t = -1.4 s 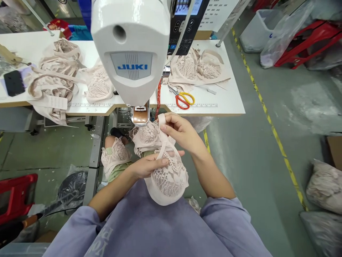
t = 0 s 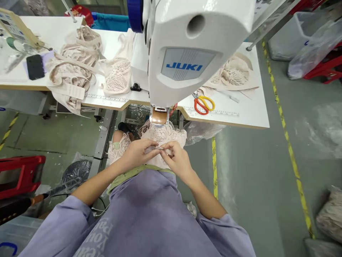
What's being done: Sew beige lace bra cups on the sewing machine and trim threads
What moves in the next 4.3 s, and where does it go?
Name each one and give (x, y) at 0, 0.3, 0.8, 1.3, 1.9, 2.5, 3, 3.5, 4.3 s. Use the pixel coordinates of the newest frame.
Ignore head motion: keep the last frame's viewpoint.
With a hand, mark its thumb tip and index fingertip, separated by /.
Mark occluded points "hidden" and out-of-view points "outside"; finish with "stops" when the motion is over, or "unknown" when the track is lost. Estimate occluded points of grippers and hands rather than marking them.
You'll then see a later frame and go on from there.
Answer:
beige lace bra: (162, 148) (162, 149) (160, 148) (161, 147) (159, 145) (160, 148) (161, 148) (162, 148) (161, 137)
left hand: (159, 150)/(158, 146) (156, 149)/(155, 152) (152, 151)/(153, 154) (151, 150)/(150, 154) (153, 146)/(153, 149) (157, 147)/(158, 147) (158, 144)/(161, 144) (156, 133)/(155, 135) (146, 124)/(155, 119)
right hand: (160, 151)/(164, 148) (159, 151)/(158, 151) (155, 163)/(153, 165) (154, 159)/(151, 162) (155, 155)/(151, 153) (163, 144)/(160, 145) (163, 147)/(161, 148) (162, 130)/(161, 133) (161, 118)/(159, 115)

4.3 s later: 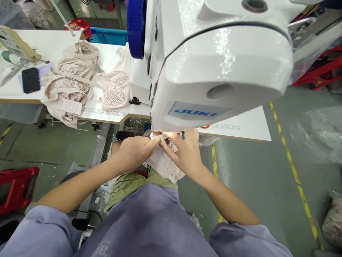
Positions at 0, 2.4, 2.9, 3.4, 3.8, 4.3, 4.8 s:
beige lace bra: (165, 160) (172, 153) (164, 154) (149, 174) (146, 171) (152, 167) (160, 167)
left hand: (147, 144)/(157, 139) (153, 145)/(158, 135) (148, 139)/(146, 142) (133, 162)/(137, 167) (129, 157)/(128, 158) (139, 157)/(140, 162) (146, 160)/(146, 167)
right hand: (164, 140)/(161, 135) (170, 132)/(167, 133) (172, 139)/(172, 133) (136, 189)/(138, 177) (140, 157)/(143, 155) (144, 170)/(146, 165) (149, 163)/(147, 162)

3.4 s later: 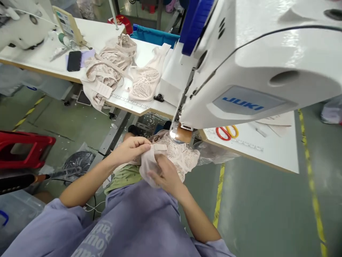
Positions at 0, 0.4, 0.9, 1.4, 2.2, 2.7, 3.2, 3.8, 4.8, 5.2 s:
beige lace bra: (163, 161) (159, 160) (164, 158) (172, 160) (174, 161) (174, 163) (174, 164) (170, 163) (177, 164) (191, 155)
red and yellow scissors: (226, 131) (226, 131) (226, 131) (226, 131) (215, 155) (174, 166) (175, 173) (182, 171) (237, 129) (237, 129)
left hand: (153, 146)/(153, 152) (146, 143)/(144, 144) (155, 146)/(154, 151) (162, 150)/(159, 157) (163, 145)/(162, 153) (163, 152)/(164, 157) (166, 150)/(162, 156) (163, 147)/(160, 153) (182, 156)/(171, 161) (181, 142)/(180, 142)
right hand: (148, 171)/(150, 162) (156, 146)/(158, 146) (156, 159)/(158, 156) (162, 154)/(160, 153) (209, 159)/(215, 151) (173, 172)/(175, 163) (174, 180)/(177, 168) (180, 176)/(181, 168) (179, 162)/(173, 152) (197, 131)/(199, 133)

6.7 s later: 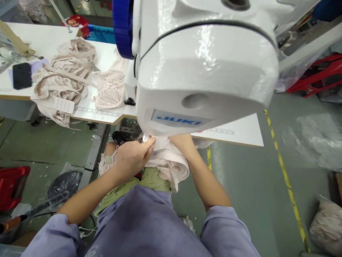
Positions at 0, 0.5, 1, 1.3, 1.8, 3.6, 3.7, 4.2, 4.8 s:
beige lace bra: (168, 158) (165, 158) (169, 159) (172, 160) (159, 170) (150, 168) (153, 180) (153, 198) (142, 181)
left hand: (150, 145)/(152, 140) (147, 146)/(149, 142) (154, 148)/(155, 147) (156, 150)/(157, 148) (141, 152)/(145, 147) (130, 160)/(123, 150) (145, 173)/(141, 161) (165, 179)/(154, 185) (150, 165)/(139, 173)
right hand: (162, 126)/(165, 130) (161, 128)/(162, 130) (165, 126)/(164, 126) (167, 124)/(165, 124) (168, 148)/(163, 150) (174, 185)/(169, 184) (170, 190)/(166, 191) (189, 95)/(189, 94) (176, 136)/(176, 136)

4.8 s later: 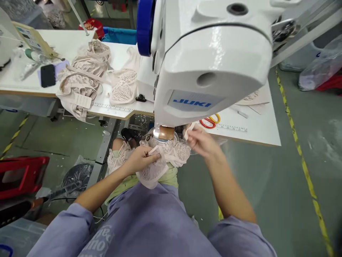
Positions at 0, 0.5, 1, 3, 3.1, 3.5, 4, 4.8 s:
beige lace bra: (152, 168) (153, 172) (166, 160) (164, 153) (165, 153) (165, 153) (167, 147) (167, 145)
beige bra strap: (189, 131) (169, 154) (179, 142) (174, 137) (174, 135) (174, 135) (170, 131) (168, 130)
left hand: (161, 155)/(150, 162) (157, 164)/(150, 168) (165, 157)/(168, 152) (166, 134)/(170, 132) (166, 134)/(170, 131) (166, 134)/(170, 131) (159, 136)/(163, 134) (159, 140)/(163, 138)
right hand: (186, 128)/(186, 129) (163, 161)/(158, 161) (177, 142)/(171, 144) (172, 115)/(172, 119) (172, 115)/(172, 118) (171, 115)/(174, 118) (172, 113)/(174, 115) (173, 114)/(173, 115)

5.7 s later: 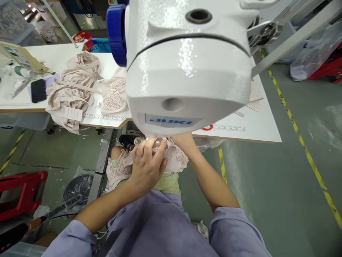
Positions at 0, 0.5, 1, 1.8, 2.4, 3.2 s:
beige lace bra: (159, 154) (163, 153) (164, 153) (159, 154) (161, 152) (168, 175)
beige bra strap: hidden hidden hidden (162, 141) (167, 139) (169, 159)
left hand: (164, 158)/(164, 141) (163, 155)/(165, 140) (163, 156)/(166, 141) (157, 148)/(145, 137) (160, 148)/(144, 135) (159, 160)/(166, 170)

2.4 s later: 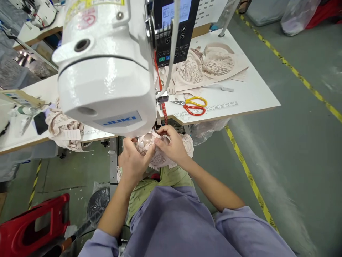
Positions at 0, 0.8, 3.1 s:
beige lace bra: (154, 150) (164, 170) (139, 169)
beige bra strap: (156, 136) (162, 155) (144, 165)
left hand: (153, 146)/(135, 138) (152, 158)/(164, 165) (145, 173)/(152, 176)
right hand: (155, 139)/(158, 134) (166, 167)/(164, 166) (154, 177)/(156, 175)

